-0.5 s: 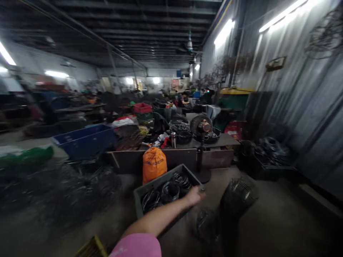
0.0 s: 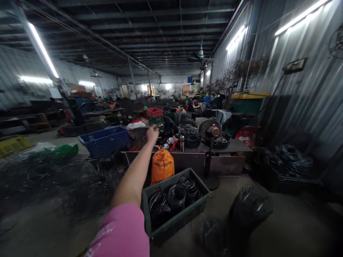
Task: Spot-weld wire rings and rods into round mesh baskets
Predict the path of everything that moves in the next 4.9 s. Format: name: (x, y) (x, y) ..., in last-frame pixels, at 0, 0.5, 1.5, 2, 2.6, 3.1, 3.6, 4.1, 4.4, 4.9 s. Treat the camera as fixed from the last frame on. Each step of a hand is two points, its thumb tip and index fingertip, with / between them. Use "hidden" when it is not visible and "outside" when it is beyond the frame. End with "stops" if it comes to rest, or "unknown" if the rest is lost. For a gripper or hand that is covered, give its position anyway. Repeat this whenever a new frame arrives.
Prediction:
left hand: (158, 129)/(156, 126) (239, 239)/(236, 232) outside outside outside unknown

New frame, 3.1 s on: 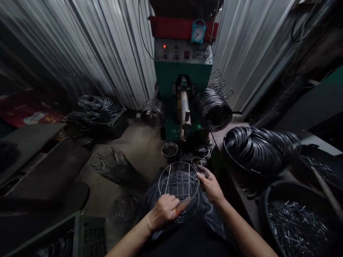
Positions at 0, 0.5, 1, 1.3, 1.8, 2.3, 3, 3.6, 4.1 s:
wire ring with crossbars: (178, 183) (178, 177) (181, 181) (179, 188) (179, 192) stops
left hand: (182, 204)/(191, 196) (153, 178)/(156, 171) (156, 173)/(165, 177) (164, 185)/(162, 174) (166, 187)/(167, 179) (166, 187)/(166, 179) (172, 210)/(164, 180) (169, 176)/(163, 165) (184, 176)/(182, 177)
right hand: (197, 172)/(195, 167) (199, 172)/(197, 167) (205, 179)/(203, 178) (201, 190)/(197, 190) (195, 187)/(194, 179) (197, 186)/(196, 185) (196, 189)/(195, 186) (204, 174)/(204, 169) (211, 174)/(211, 173)

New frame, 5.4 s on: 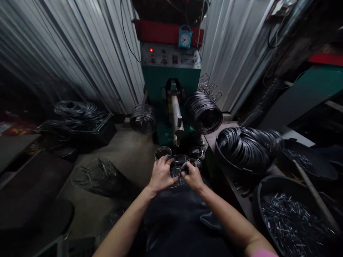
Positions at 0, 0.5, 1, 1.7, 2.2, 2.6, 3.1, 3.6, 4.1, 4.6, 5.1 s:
round wire mesh basket: (178, 170) (177, 162) (176, 158) (176, 155) (176, 151) (175, 148) (173, 148) (173, 150) (183, 165) (180, 163) (177, 161)
left hand: (175, 177)/(174, 159) (173, 171)/(172, 155) (171, 165)/(171, 151) (176, 156)/(173, 144) (175, 152)/(172, 141) (175, 148)/(172, 138) (169, 159)/(158, 143) (167, 158)/(159, 147) (176, 174)/(176, 165) (175, 170)/(176, 164) (172, 168)/(173, 162)
right hand: (182, 171)/(181, 170) (180, 171)/(176, 169) (179, 164)/(176, 164) (180, 156)/(176, 156) (185, 152)/(183, 151) (184, 147)/(182, 147) (199, 164)/(201, 163) (202, 179)/(201, 179) (191, 171)/(190, 167) (185, 171)/(179, 166) (181, 167)/(177, 165)

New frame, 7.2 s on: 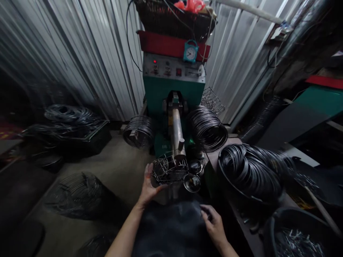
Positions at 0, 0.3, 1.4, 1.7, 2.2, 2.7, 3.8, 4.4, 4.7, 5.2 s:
round wire mesh basket: (170, 169) (169, 169) (175, 190) (174, 187) (174, 181) (175, 174) (167, 173) (175, 191) (178, 196) (179, 198)
left hand: (166, 183)/(154, 163) (165, 181)/(151, 165) (169, 198)/(169, 178) (169, 194)/(169, 176) (171, 184)/(169, 168) (171, 177)/(168, 161) (162, 181)/(150, 165) (171, 202)/(168, 184) (174, 208)/(173, 189) (173, 206)/(172, 186)
right hand: (201, 212)/(199, 208) (198, 224)/(194, 223) (179, 200)/(174, 196) (178, 196)/(173, 194) (180, 184)/(173, 182) (182, 184)/(183, 178) (197, 212)/(194, 207) (183, 201)/(186, 198) (184, 201)/(187, 200) (182, 209)/(177, 201)

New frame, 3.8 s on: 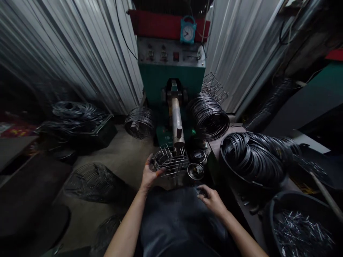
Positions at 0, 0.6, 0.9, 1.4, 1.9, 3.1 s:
round wire mesh basket: (169, 161) (177, 177) (181, 181) (181, 183) (178, 177) (176, 164)
left hand: (165, 168)/(154, 154) (174, 186)/(170, 171) (177, 192)/(175, 175) (176, 190)/(174, 172) (173, 185)/(173, 167) (175, 163)/(171, 151)
right hand: (198, 195)/(196, 191) (185, 185)/(187, 183) (186, 185)/(189, 184) (184, 192)/(179, 186) (183, 186)/(178, 183) (181, 164)/(177, 160)

